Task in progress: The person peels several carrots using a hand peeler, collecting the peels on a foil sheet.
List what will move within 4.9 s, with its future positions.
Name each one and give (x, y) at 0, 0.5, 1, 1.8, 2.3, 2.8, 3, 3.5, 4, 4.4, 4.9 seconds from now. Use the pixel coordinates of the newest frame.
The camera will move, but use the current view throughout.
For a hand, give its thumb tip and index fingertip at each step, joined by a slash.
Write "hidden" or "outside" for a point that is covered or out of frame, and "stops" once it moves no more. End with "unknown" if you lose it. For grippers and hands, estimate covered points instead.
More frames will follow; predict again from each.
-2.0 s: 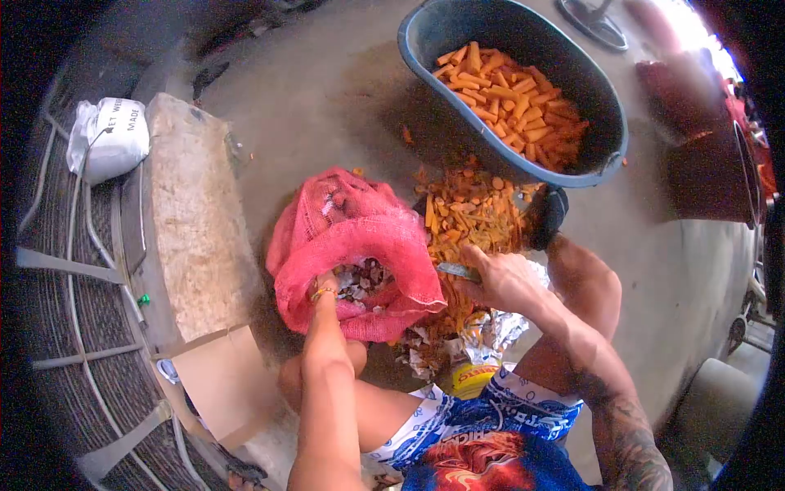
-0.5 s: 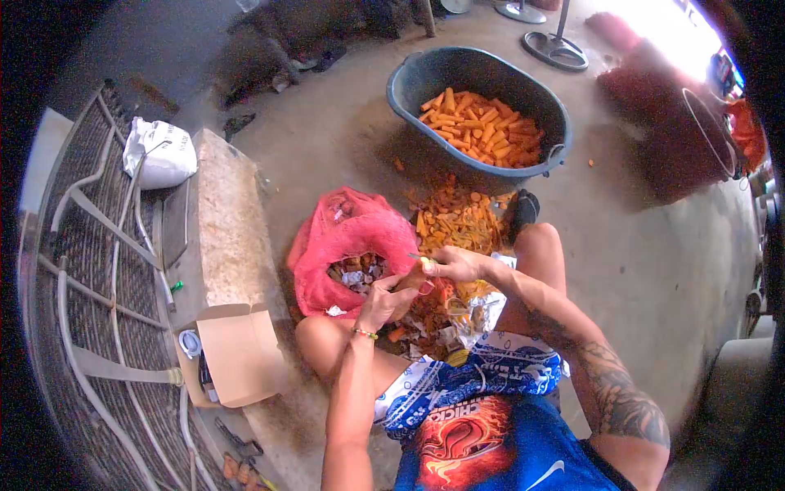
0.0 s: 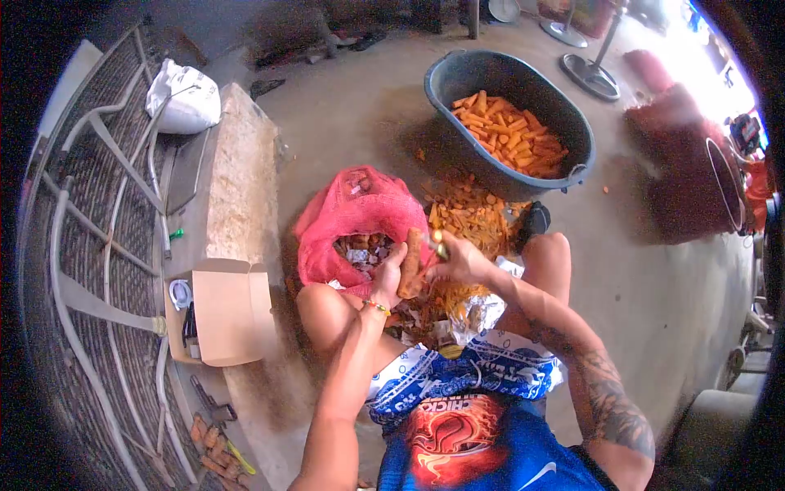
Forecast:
green-handled peeler: (439, 247) (445, 229) (451, 207) (429, 252) (468, 191) (433, 246) (463, 198) (437, 235) (439, 229) (447, 212) (427, 244)
right hand: (427, 273)/(430, 243) (441, 243)/(442, 227) (443, 225)/(448, 213) (428, 269)/(426, 244) (451, 208)/(460, 196) (427, 265)/(428, 236) (447, 210)/(460, 201) (426, 256)/(433, 226) (433, 244)/(442, 224) (438, 234)/(449, 211) (428, 262)/(431, 238)

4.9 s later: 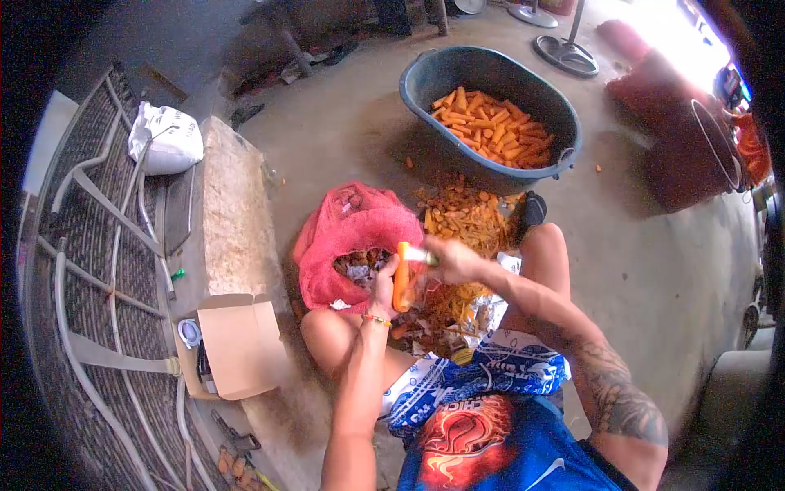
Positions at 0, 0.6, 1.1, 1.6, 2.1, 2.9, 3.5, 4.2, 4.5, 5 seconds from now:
green-handled peeler: (422, 255) (423, 261) (429, 267) (430, 251) (429, 252) (434, 246) (420, 267) (422, 277) (426, 266) (460, 258)
large tapered carrot: (401, 277) (397, 269) (401, 263) (392, 257) (404, 257) (384, 259) (402, 259) (400, 262) (398, 265) (392, 273)
left hand: (395, 255)/(412, 257) (377, 254)/(393, 255) (382, 248)/(396, 251) (371, 251)/(381, 247) (383, 253)/(396, 249) (367, 251)/(382, 241) (386, 251)/(399, 246) (386, 253)/(401, 252) (383, 250)/(397, 248) (386, 257)/(392, 259)
right hand: (425, 274)/(425, 249) (421, 287)/(426, 259) (417, 291)/(432, 267) (419, 264)/(433, 252) (415, 275)/(434, 258) (426, 260)/(431, 243) (414, 290)/(433, 271) (415, 293)/(435, 278) (416, 277)/(438, 275) (456, 263)/(474, 262)

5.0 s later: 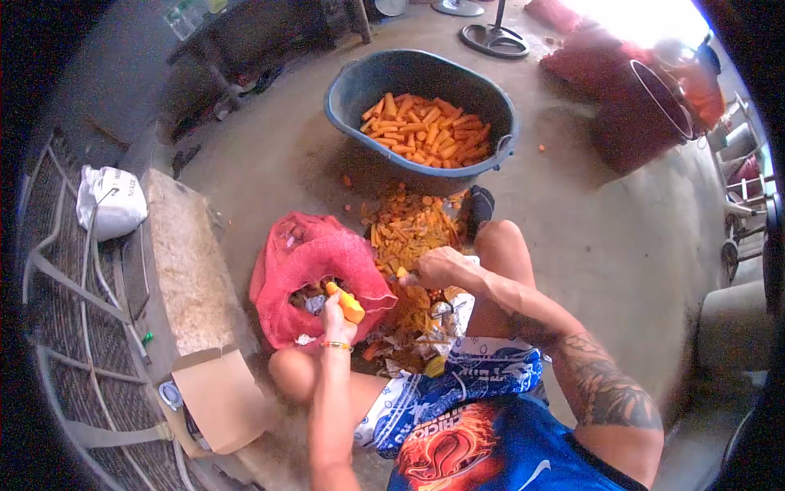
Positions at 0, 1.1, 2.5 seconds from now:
green-handled peeler: (408, 275) (399, 279) (370, 284)
left hand: (336, 286)/(342, 287) (311, 316)/(295, 299) (342, 301)/(355, 292)
right hand: (404, 282)/(424, 275) (396, 289)/(409, 277) (370, 311)/(370, 283)

